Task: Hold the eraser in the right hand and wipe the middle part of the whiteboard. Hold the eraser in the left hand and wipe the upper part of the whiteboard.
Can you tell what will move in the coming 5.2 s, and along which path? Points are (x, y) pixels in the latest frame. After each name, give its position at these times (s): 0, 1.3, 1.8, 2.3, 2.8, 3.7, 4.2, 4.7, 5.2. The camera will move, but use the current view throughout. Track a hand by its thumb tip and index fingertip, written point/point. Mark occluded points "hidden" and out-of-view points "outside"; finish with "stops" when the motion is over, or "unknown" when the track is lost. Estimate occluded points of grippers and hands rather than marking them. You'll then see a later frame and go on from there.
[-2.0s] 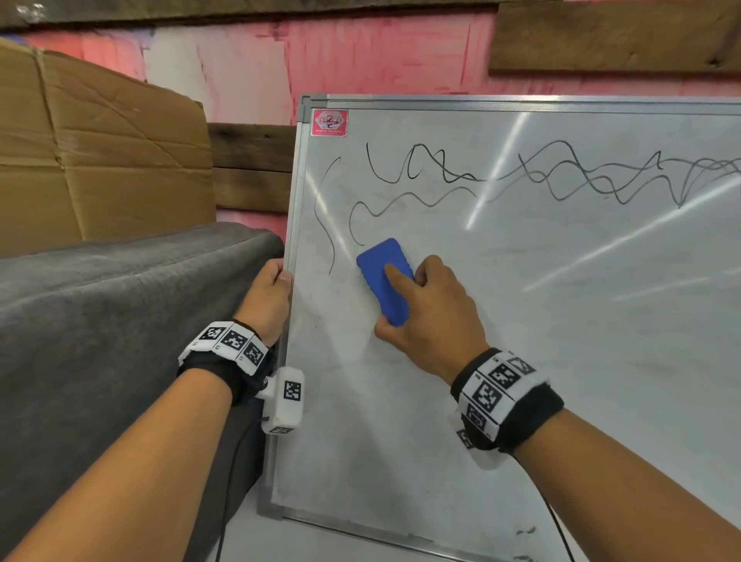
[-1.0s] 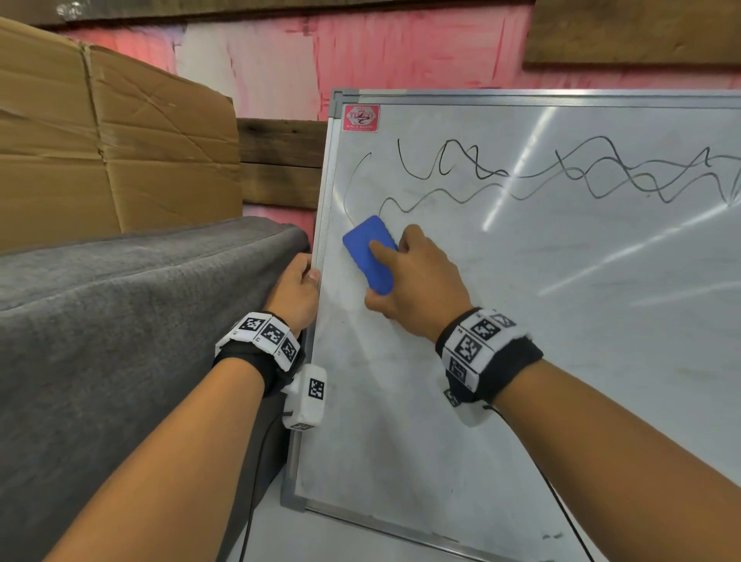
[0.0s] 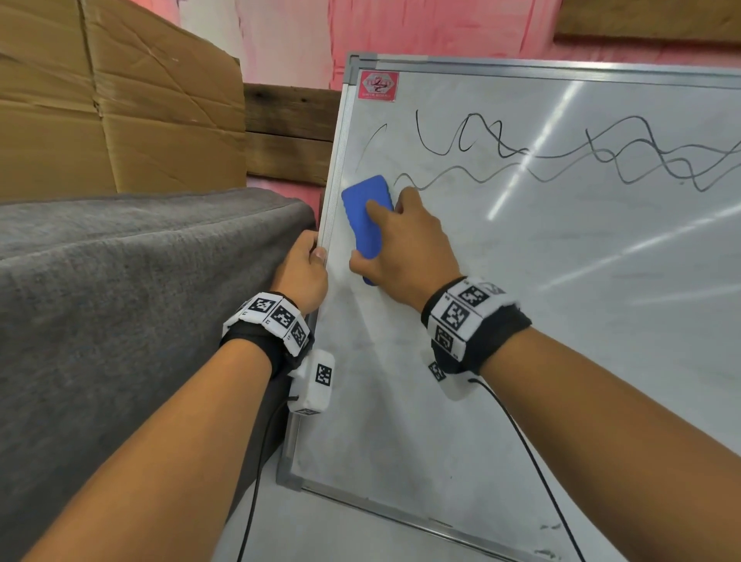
blue whiteboard eraser: (370, 222) (378, 171) (412, 222) (421, 199) (383, 215) (382, 213) (413, 212) (446, 199) (479, 201)
left hand: (319, 245)/(332, 245) (319, 244)/(331, 243) (332, 242)/(324, 228) (455, 182)/(397, 158) (407, 202)/(374, 157) (403, 221)/(375, 164) (440, 211)/(409, 150) (476, 194)/(438, 140) (510, 201)/(479, 141)
right hand: (354, 251)/(377, 220) (358, 201)/(382, 166) (397, 253)/(417, 211) (405, 251)/(436, 198) (603, 70)/(639, 33) (613, 102)/(647, 59) (621, 102)/(651, 57) (625, 98)/(651, 53) (635, 95)/(652, 54)

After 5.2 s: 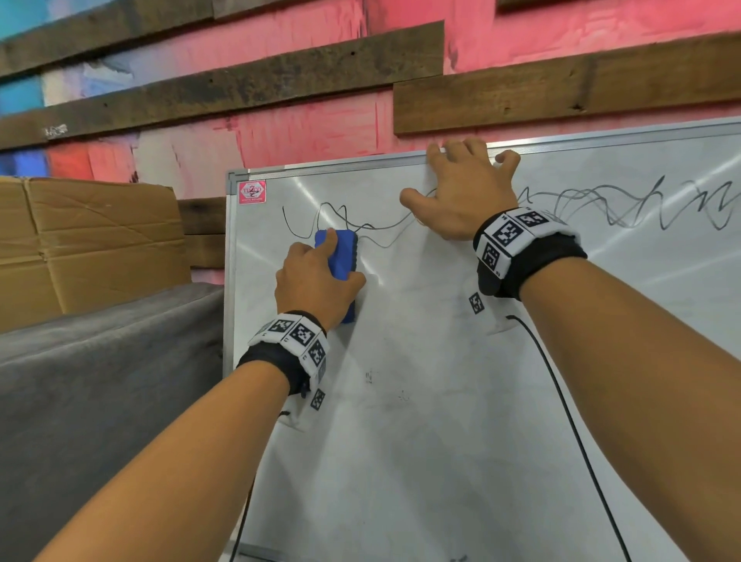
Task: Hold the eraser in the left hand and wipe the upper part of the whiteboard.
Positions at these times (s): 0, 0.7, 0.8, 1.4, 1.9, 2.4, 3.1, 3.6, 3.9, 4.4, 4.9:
blue whiteboard eraser: (337, 273) (338, 268) (342, 264) (291, 275) (286, 252) (293, 248) (312, 232) (274, 240) (285, 239) (336, 230) (331, 241)
left hand: (358, 271)/(329, 229) (358, 266)/(332, 223) (359, 274)/(339, 229) (307, 269)/(276, 233) (301, 250)/(278, 219) (304, 262)/(298, 226) (329, 230)/(306, 197) (290, 235)/(266, 207) (297, 234)/(276, 203) (351, 226)/(333, 189) (349, 239)/(328, 204)

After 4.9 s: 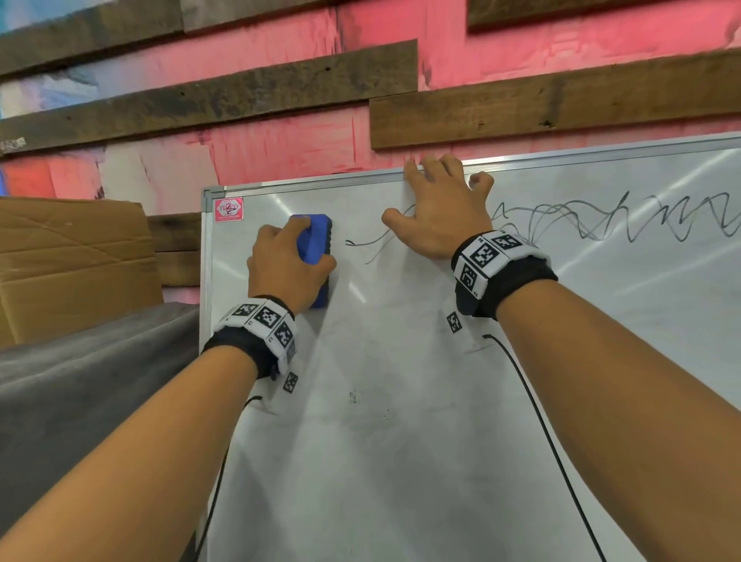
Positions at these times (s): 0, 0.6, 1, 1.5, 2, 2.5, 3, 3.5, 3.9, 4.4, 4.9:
blue whiteboard eraser: (310, 257) (357, 294) (347, 276) (373, 289) (392, 278) (405, 260) (407, 242) (417, 265) (433, 301) (460, 292) (476, 287)
left hand: (328, 255)/(306, 220) (377, 295)/(358, 255) (365, 276)/(348, 236) (397, 288)/(376, 249) (416, 276)/(395, 237) (426, 257)/(403, 220) (431, 237)/(407, 197) (442, 261)/(417, 222) (460, 301)/(436, 260) (487, 294)/(463, 253) (502, 287)/(476, 242)
right hand: (388, 209)/(410, 166) (430, 204)/(417, 175) (431, 179)/(440, 182) (473, 180)/(481, 175) (513, 173)/(514, 168) (539, 177)/(544, 165) (545, 184)/(544, 157) (543, 187)/(541, 159) (544, 186)/(540, 158) (548, 182)/(545, 155) (571, 177)/(569, 174)

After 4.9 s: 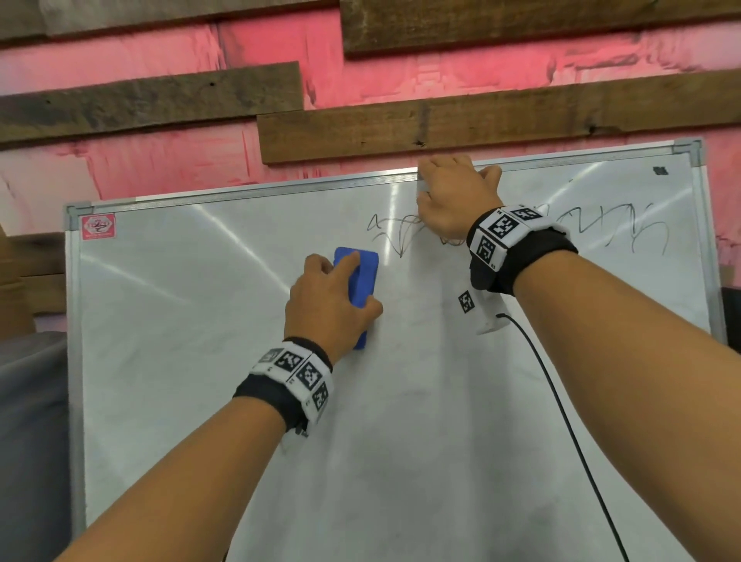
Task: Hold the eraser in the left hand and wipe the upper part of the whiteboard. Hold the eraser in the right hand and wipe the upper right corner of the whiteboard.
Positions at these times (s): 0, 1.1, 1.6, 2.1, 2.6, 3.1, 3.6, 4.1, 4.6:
blue whiteboard eraser: (353, 294) (396, 295) (381, 259) (381, 259) (398, 257) (424, 248) (446, 254) (467, 245) (479, 245)
left hand: (374, 292)/(352, 253) (419, 296)/(399, 262) (340, 194)/(336, 170) (339, 200)/(337, 169) (345, 191)/(344, 171) (361, 190)/(354, 182) (375, 190)/(372, 173) (385, 192)/(374, 181) (400, 190)/(387, 178)
right hand: (427, 193)/(427, 190) (430, 192)/(430, 192) (441, 191)/(427, 177) (389, 228)/(405, 187) (379, 287)/(393, 250) (408, 282)/(421, 244) (430, 286)/(444, 246) (453, 275)/(468, 236) (467, 277)/(480, 237)

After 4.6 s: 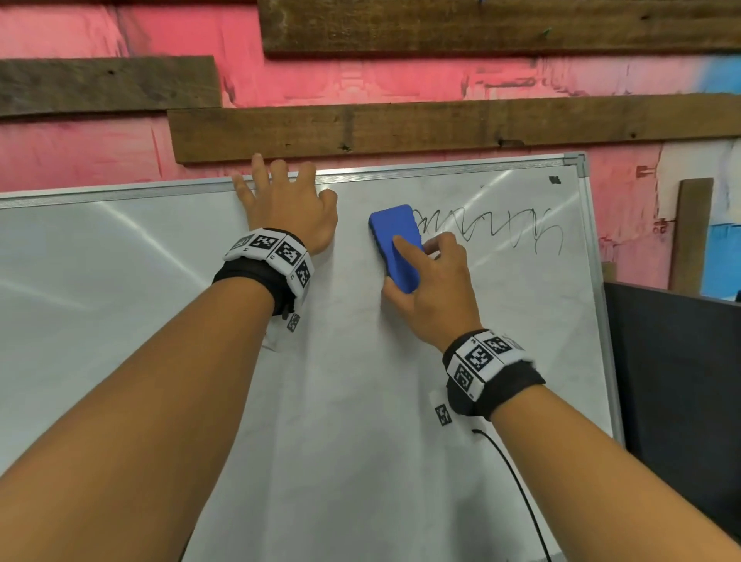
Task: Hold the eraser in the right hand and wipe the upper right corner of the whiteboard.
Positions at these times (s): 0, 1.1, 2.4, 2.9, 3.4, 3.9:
blue whiteboard eraser: (399, 248) (443, 242) (506, 276) (524, 285) (546, 282) (556, 266)
left hand: (320, 193)/(308, 181) (350, 189)/(325, 180) (376, 188)/(341, 175) (380, 191)/(354, 180) (380, 192)/(353, 174) (380, 194)/(354, 171)
right hand: (388, 279)/(399, 240) (431, 273)/(443, 234) (491, 303)/(504, 266) (506, 309)/(522, 274) (532, 305)/(546, 272) (544, 288)/(555, 256)

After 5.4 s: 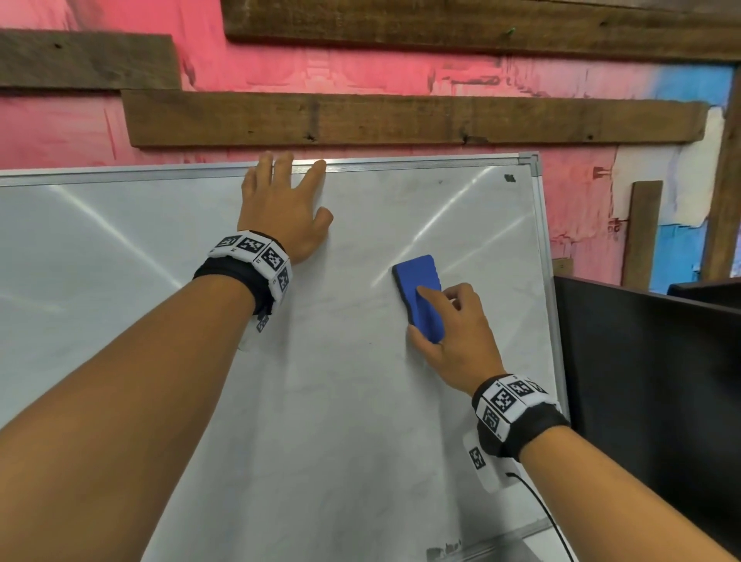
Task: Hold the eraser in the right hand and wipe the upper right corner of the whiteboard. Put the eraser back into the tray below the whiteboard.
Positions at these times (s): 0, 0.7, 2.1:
blue whiteboard eraser: (421, 298) (399, 415) outside
left hand: (321, 208)/(316, 163) (360, 397)/(366, 355) outside
right hand: (413, 327)/(422, 290) (410, 452)/(397, 413) outside

